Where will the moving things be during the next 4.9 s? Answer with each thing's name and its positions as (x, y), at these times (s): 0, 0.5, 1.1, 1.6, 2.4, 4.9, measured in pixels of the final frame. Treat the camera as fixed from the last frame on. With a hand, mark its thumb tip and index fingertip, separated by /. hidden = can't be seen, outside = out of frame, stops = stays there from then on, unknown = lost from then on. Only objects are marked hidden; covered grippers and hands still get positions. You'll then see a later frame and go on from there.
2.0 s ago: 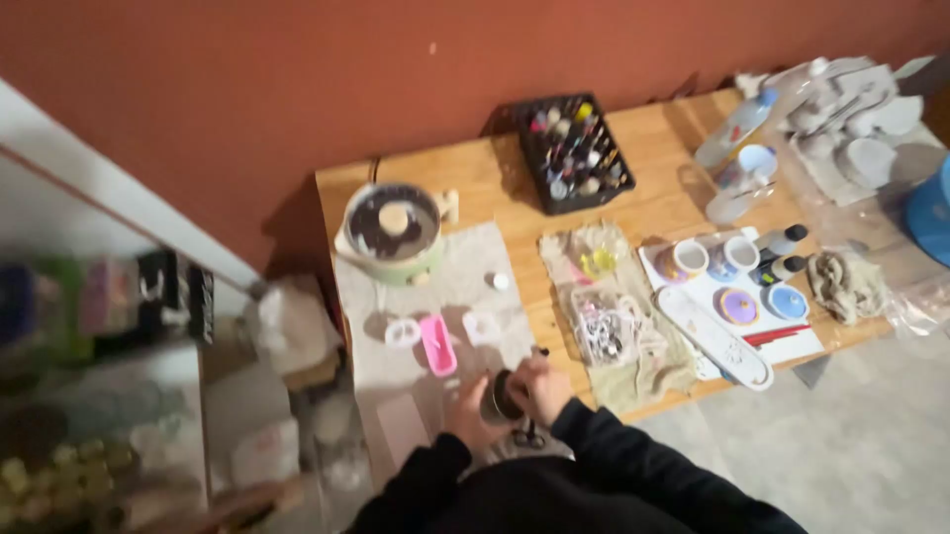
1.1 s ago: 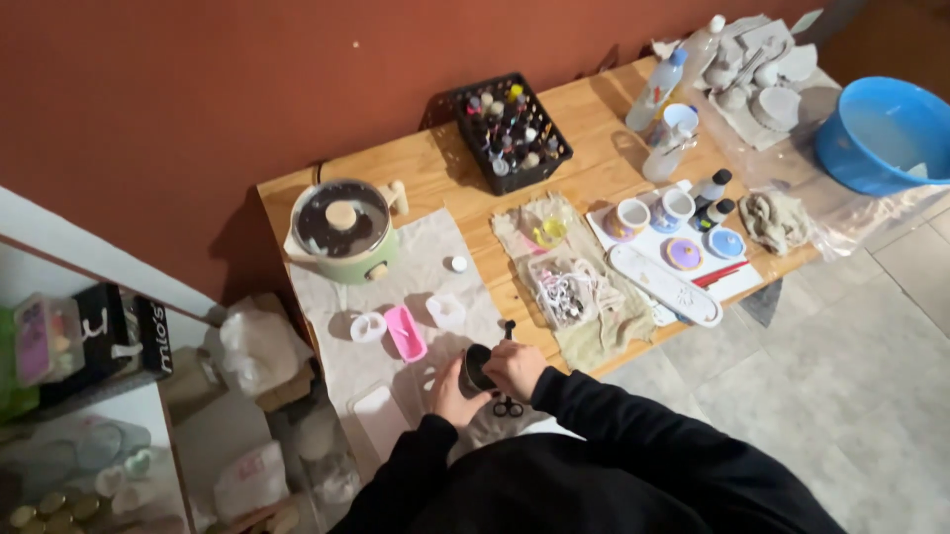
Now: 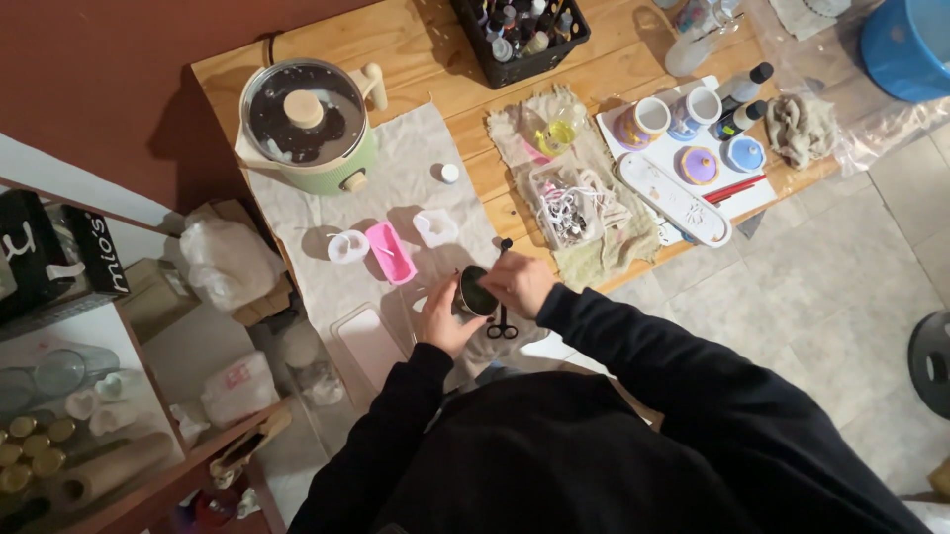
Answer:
wooden stirring stick: (482, 286) hidden hidden (484, 310) (486, 301) hidden
right hand: (489, 287)/(485, 283) (487, 287)/(483, 281) (491, 310)/(487, 304) (491, 316)/(488, 310) (495, 306)/(493, 300) outside

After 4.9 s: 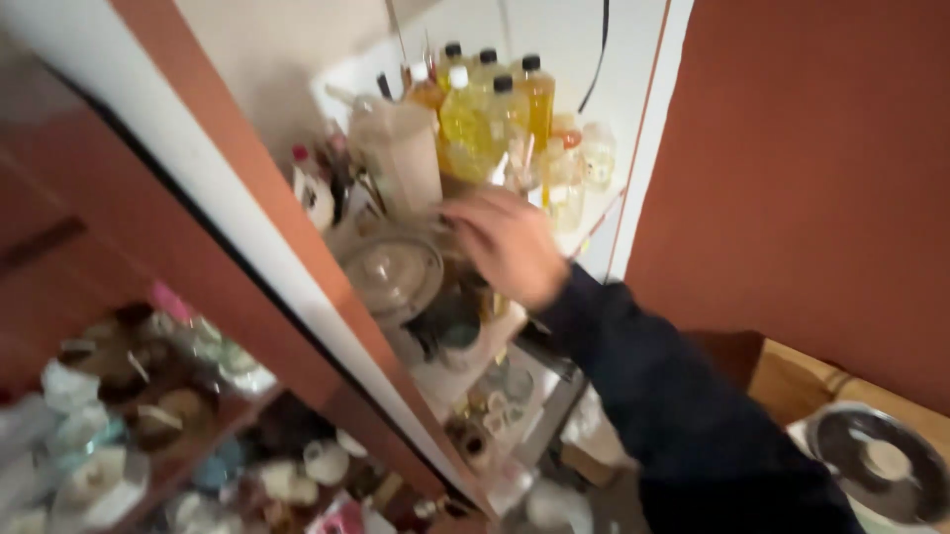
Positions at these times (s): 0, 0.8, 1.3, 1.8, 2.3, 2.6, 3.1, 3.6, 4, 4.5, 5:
black digital probe thermometer: hidden (326, 82) (564, 140) (588, 422) (531, 524) (524, 522) (538, 480) outside outside outside (496, 513)
black digital probe thermometer: hidden hidden hidden hidden hidden hidden (642, 165) (688, 503) (775, 416) (397, 82) hidden
right hand: (465, 234)/(449, 211) (340, 46)/(327, 50) (616, 136)/(607, 128) (625, 470)/(634, 460) (386, 158)/(364, 145) (373, 153)/(362, 150) (657, 202)/(683, 181) outside (806, 448)/(794, 429) (391, 45)/(396, 48) (371, 125)/(410, 140)

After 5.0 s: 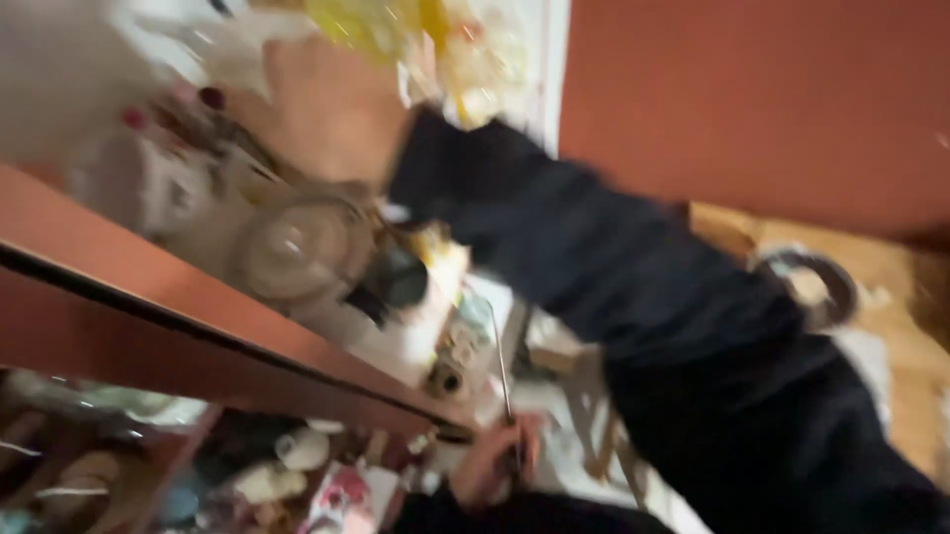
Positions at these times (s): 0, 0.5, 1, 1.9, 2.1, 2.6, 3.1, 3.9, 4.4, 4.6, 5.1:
small metal pouring cup: (861, 506) (861, 506) (861, 506) (861, 506) (861, 506) (861, 506) (861, 506) (861, 506) (861, 506) (861, 506) (842, 498)
black digital probe thermometer: (515, 452) (754, 445) outside outside outside (899, 532) (871, 511) (858, 504) (869, 507) (870, 511) (880, 531)
left hand: (517, 423)/(539, 423) (742, 425)/(759, 430) outside (708, 496)/(716, 491) (707, 505)/(714, 503) (705, 505)/(714, 503) (707, 506)/(715, 503) (704, 509)/(710, 504) (704, 509)/(713, 505) (709, 509)/(716, 499) (780, 517)/(807, 443)
right hand: (228, 98)/(292, 101) (802, 497)/(817, 476) outside outside outside outside/(897, 522) (855, 516)/(867, 503) (842, 510)/(855, 498) (853, 512)/(865, 496) (856, 514)/(868, 501) (863, 527)/(878, 520)

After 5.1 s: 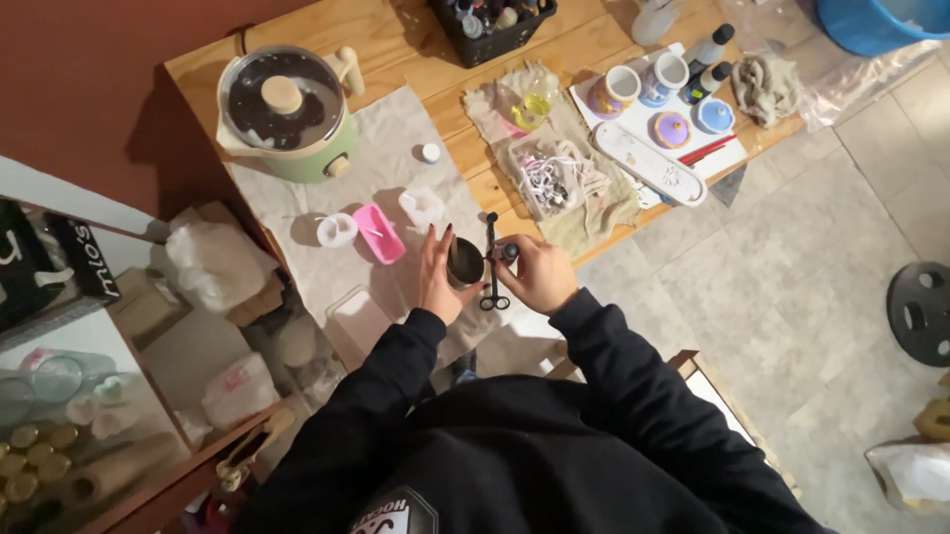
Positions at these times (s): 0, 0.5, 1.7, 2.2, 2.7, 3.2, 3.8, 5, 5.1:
black digital probe thermometer: (506, 254) (515, 255) (525, 304) (523, 310) (521, 314) (541, 295) (548, 278) stops
right hand: (497, 262)/(501, 246) (505, 266)/(508, 247) (516, 315)/(520, 288) (511, 318)/(516, 293) (510, 321)/(513, 296) (537, 307)/(528, 285) (540, 285)/(534, 266) stops

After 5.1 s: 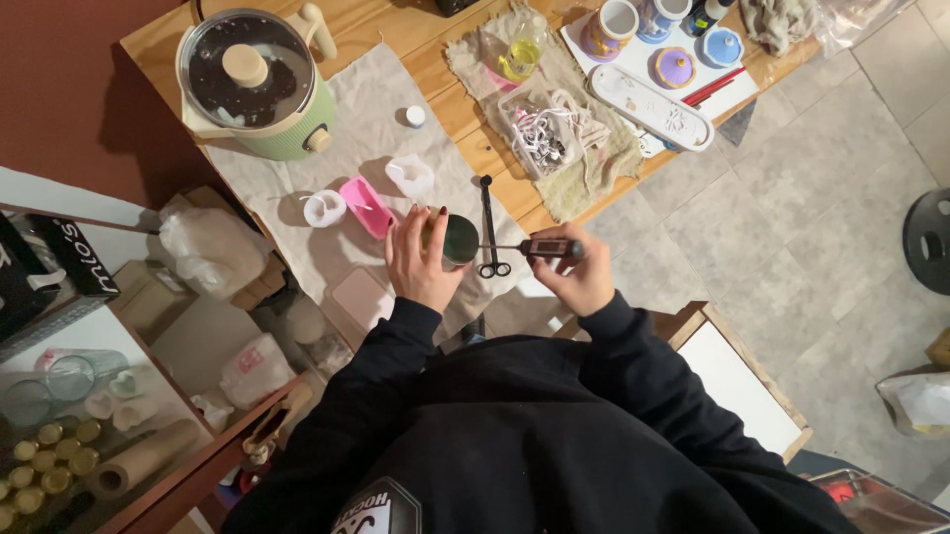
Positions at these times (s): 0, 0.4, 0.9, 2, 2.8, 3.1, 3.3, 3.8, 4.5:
black digital probe thermometer: (551, 248) (527, 275) (527, 276) (540, 262) (539, 264) (539, 266) (525, 283) (526, 278) (531, 268)
right hand: (536, 260)/(536, 239) (519, 286)/(517, 261) (519, 284)/(515, 259) (531, 270)/(525, 250) (532, 271)/(524, 251) (530, 276)/(524, 252) (516, 292)/(511, 263) (514, 285)/(511, 256) (521, 278)/(516, 254)

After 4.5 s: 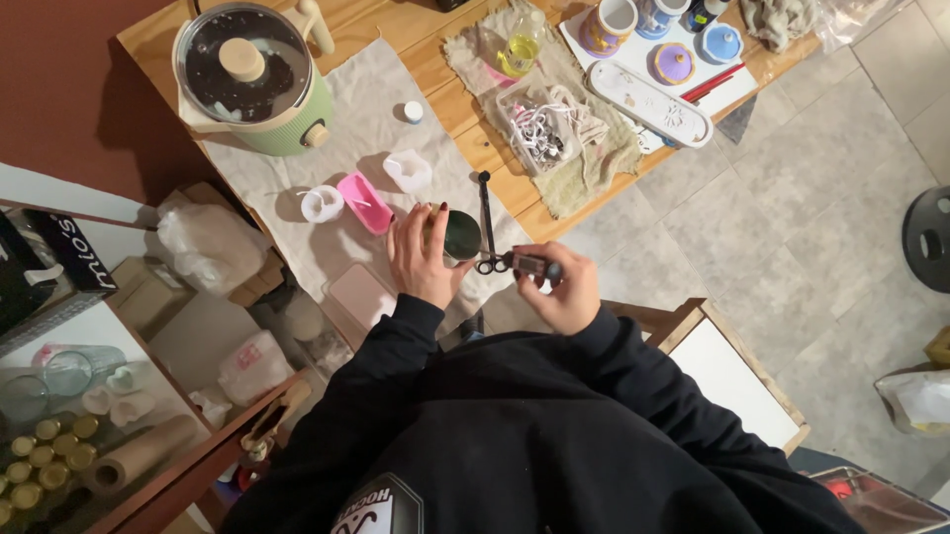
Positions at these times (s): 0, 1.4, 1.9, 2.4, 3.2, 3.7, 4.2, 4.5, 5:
black digital probe thermometer: (533, 266) (543, 259) (511, 264) (509, 261) (513, 256) (506, 260) (511, 256) (506, 268) (507, 264)
right hand: (523, 276)/(519, 251) (537, 269)/(529, 248) (506, 270)/(496, 247) (500, 271)/(492, 246) (506, 271)/(497, 246) (496, 273)/(497, 252) (499, 271)/(499, 247) (497, 284)/(496, 261) (497, 277)/(495, 253)

